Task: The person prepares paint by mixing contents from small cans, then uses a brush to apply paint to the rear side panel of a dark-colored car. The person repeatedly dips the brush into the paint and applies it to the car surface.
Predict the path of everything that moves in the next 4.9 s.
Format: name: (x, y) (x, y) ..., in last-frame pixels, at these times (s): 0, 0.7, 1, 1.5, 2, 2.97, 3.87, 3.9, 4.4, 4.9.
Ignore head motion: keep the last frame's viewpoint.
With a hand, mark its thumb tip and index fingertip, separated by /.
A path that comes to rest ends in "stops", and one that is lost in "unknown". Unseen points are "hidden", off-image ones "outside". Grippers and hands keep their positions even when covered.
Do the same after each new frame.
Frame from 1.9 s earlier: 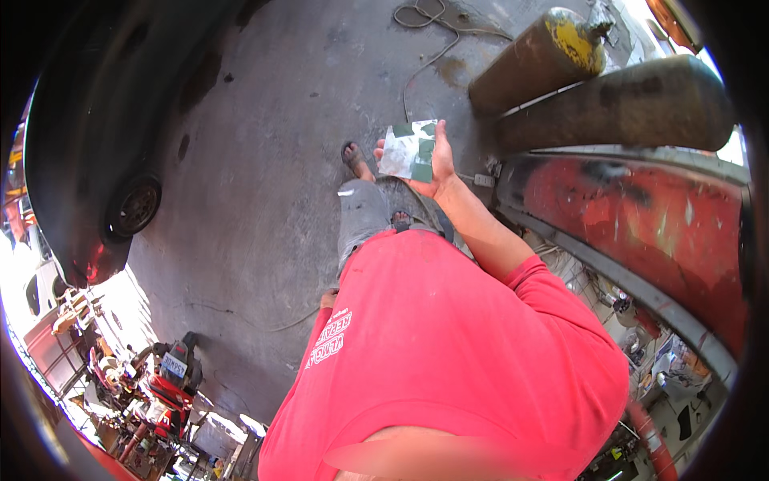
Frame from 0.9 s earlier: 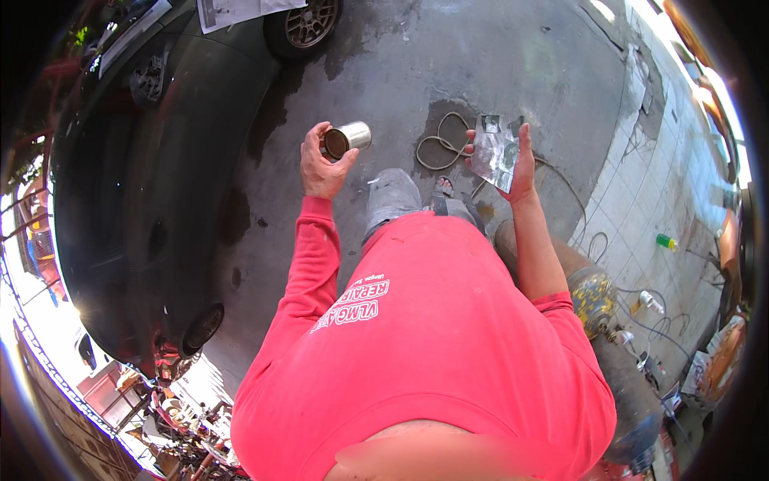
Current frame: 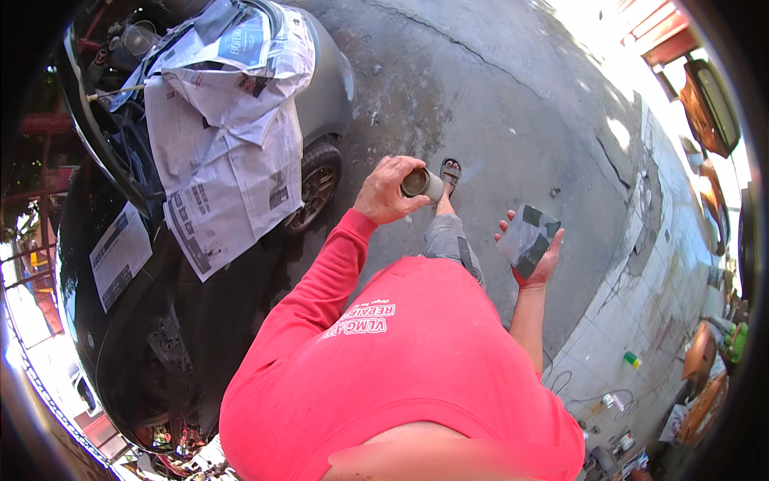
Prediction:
metal spreader with green patches and black grip: (527, 240) outside outside outside outside outside (175, 12) (173, 13) (160, 37) (147, 60)
small silver tin with olive top: (422, 184) (383, 13) outside (332, 2) outside outside (209, 14) (211, 10) (187, 25) (168, 51)
left hand: (423, 199)/(420, 167) (392, 18)/(379, 9) outside outside/(325, 5) outside/(329, 3) outside (206, 17)/(212, 17) (209, 12)/(214, 13) (185, 25)/(192, 26) (167, 52)/(171, 53)
right hand: (562, 228)/(529, 206) outside outside outside outside outside (172, 13)/(176, 14) (171, 14)/(174, 15) (161, 33)/(165, 34) (147, 61)/(151, 62)

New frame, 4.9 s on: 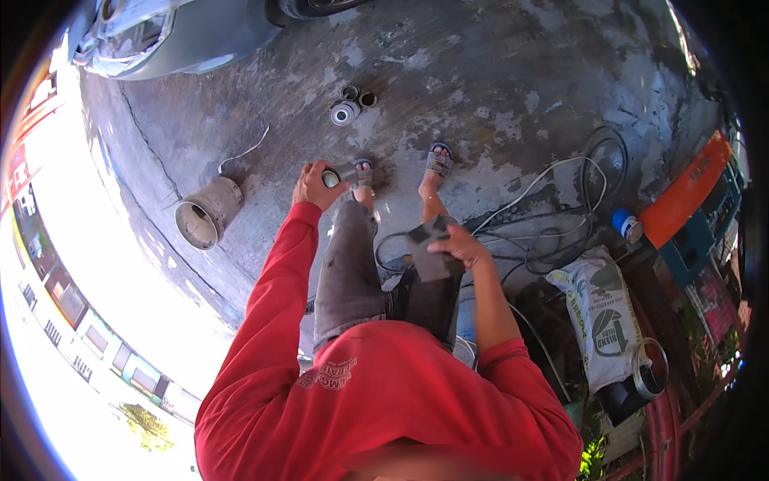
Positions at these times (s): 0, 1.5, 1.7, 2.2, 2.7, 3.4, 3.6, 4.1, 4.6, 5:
metal spreader with green patches and black grip: (430, 249) (455, 115) (458, 118) (459, 124) (467, 136) (471, 143) (468, 144) (458, 140) (455, 134) (452, 137)
small silver tin with olive top: (330, 179) (382, 122) stops
blue and white thinner can: (344, 113) (353, 120) (329, 133) (311, 146) stops
small open paint tin: (350, 93) (350, 93) (350, 93) (350, 93) (350, 93) (350, 93) (350, 93) (349, 92) (362, 104) (366, 101)
black-handled stirring tool: hidden hidden (339, 100) (339, 100) (339, 100) (339, 100) (339, 100) (334, 91) (355, 91) (367, 85)
left hand: (343, 185)/(328, 165) (349, 118)/(342, 98) (326, 131)/(314, 113) (345, 124)/(329, 106) (362, 111)/(354, 105) (362, 113)/(345, 96) (359, 98)/(333, 83) (355, 90)/(340, 74) (356, 103)/(362, 83) (354, 99)/(365, 82)
right hand: (430, 244)/(427, 232) (453, 113)/(458, 105) (454, 116)/(459, 106) (455, 121)/(460, 111) (463, 135)/(468, 126) (469, 143)/(474, 133) (464, 142)/(470, 133) (455, 140)/(461, 131) (458, 134)/(465, 125) (460, 133)/(469, 125)

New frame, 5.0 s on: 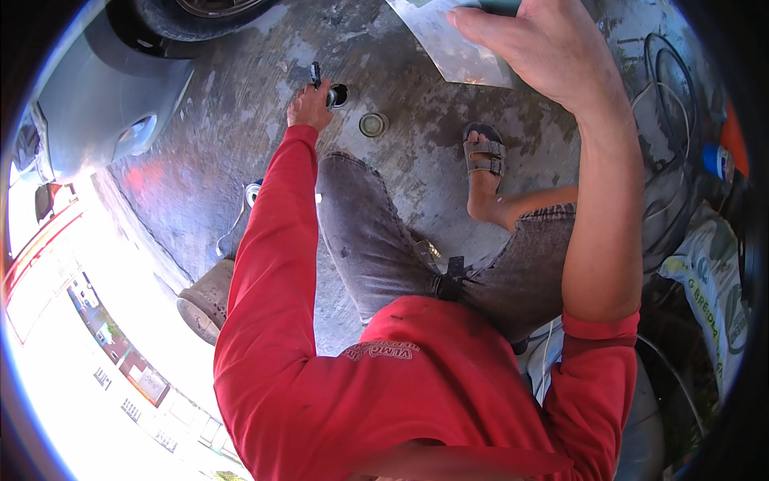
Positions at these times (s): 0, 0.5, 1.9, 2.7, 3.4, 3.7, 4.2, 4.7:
metal spreader with green patches and black grip: (457, 36) (464, 41) (496, 41) (478, 37) (464, 36) (470, 38) (461, 54) (465, 53)
small open paint tin: (326, 97) (328, 96) (291, 122) stops
black-handled stirring tool: (316, 76) (318, 74) (274, 122) (277, 129) (297, 109) (314, 94) (315, 95) (308, 105)
left hand: (324, 110)/(327, 82) (322, 109)/(327, 81) (319, 117)/(292, 103) (282, 120)/(285, 126) (308, 101)/(305, 99) (332, 90)/(327, 86) (333, 93)/(329, 87) (305, 99)/(307, 99)
right hand: (465, 8)/outside (474, 8)/outside (486, 40)/(488, 20) (462, 32)/(468, 17) (455, 29)/(458, 16) (466, 36)/(475, 22) (461, 53)/(465, 32) (462, 55)/(465, 34)

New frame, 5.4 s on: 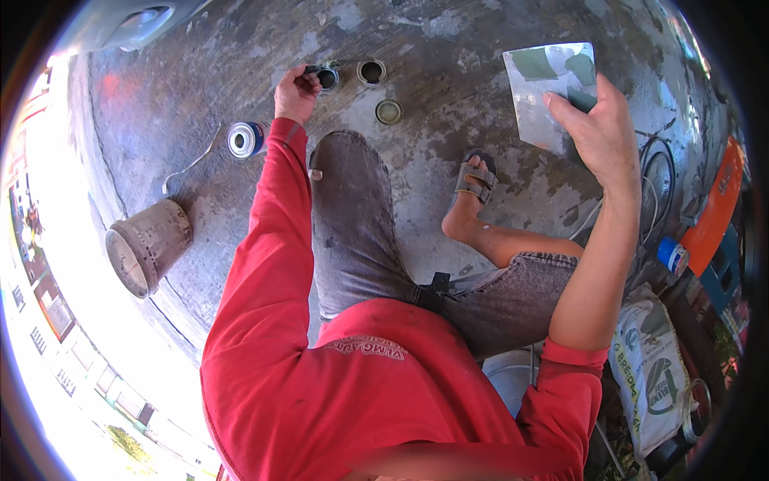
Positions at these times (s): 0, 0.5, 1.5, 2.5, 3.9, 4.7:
metal spreader with green patches and black grip: (550, 96) (533, 88) (407, 93) (413, 96) (407, 97) (388, 95)
black-handled stirring tool: (314, 70) (352, 63) (321, 66) (349, 65) (345, 64) (315, 72)
left hand: (299, 67)/(306, 66) (357, 64)/(354, 58) (309, 63)/(310, 62) (356, 66)/(352, 60) (357, 65)/(352, 60) (311, 67)/(312, 68)
right hand: (551, 94)/(555, 81) (526, 80)/(528, 70) (405, 88)/(416, 84) (416, 89)/(421, 85) (410, 95)/(414, 90) (391, 93)/(396, 86)

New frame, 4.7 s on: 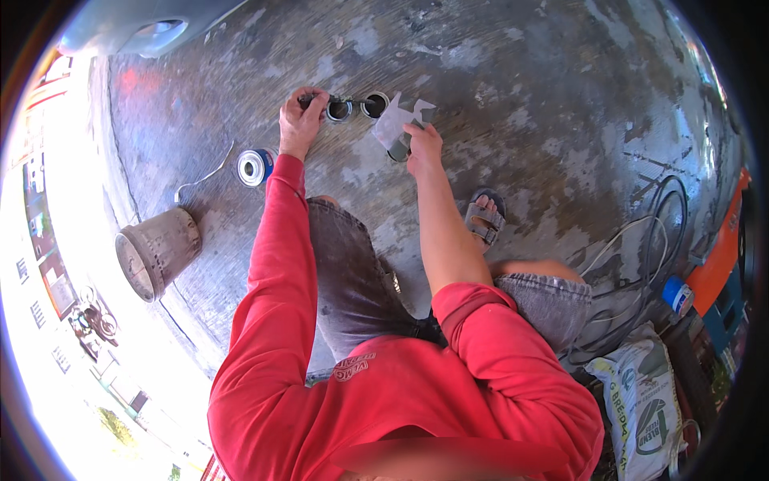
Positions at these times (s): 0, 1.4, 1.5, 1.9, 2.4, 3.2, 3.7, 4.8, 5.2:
metal spreader with green patches and black grip: (401, 125) (419, 122) (420, 122) (420, 98) (662, 136) (679, 415) outside outside hidden
black-handled stirring tool: (327, 100) (350, 105) (349, 106) (326, 109) hidden hidden hidden hidden hidden
left hand: (323, 95)/(324, 95) (355, 104)/(346, 100) (357, 106)/(345, 101) (333, 110)/(310, 100) (510, 249)/(512, 232) (192, 221)/(204, 216) (207, 388)/(210, 379) (189, 403)/(197, 374) (125, 318)/(129, 317)
right hand: (405, 124)/(410, 116) (421, 122)/(428, 117) (423, 123)/(430, 118) (433, 101)/(433, 88) (667, 142)/(668, 133) (687, 438)/(695, 388) outside outside unknown

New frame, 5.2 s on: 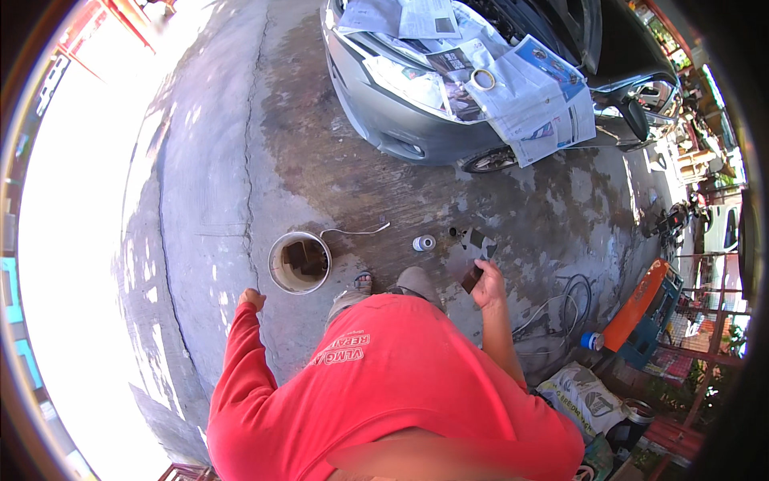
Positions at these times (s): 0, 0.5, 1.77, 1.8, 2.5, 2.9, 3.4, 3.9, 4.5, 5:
metal spreader with green patches and black grip: (472, 259) (398, 147) (374, 39) (373, 41) (429, 96) (460, 132) (442, 143) (442, 152) (463, 172) (470, 226)
stained metal spreader: hidden hidden (361, 0) (365, 1) (426, 17) (459, 74) (460, 86) (451, 88) (475, 102) (508, 174)
left hand: (269, 295)/(264, 297) (325, 236)/(325, 230) (358, 5)/outside (358, 5)/outside (418, 7)/(430, 21) (464, 68)/(469, 73) (466, 83)/(474, 89) (461, 86)/(470, 90) (483, 98)/(491, 103) (513, 163)/(517, 166)
right hand: (478, 263)/(476, 252) (405, 140)/(403, 131) (374, 38)/(385, 45) (373, 39)/(384, 46) (427, 97)/(438, 102) (457, 134)/(471, 142) (438, 146)/(452, 157) (438, 154)/(454, 163) (460, 178)/(473, 184) (468, 236)/(478, 240)

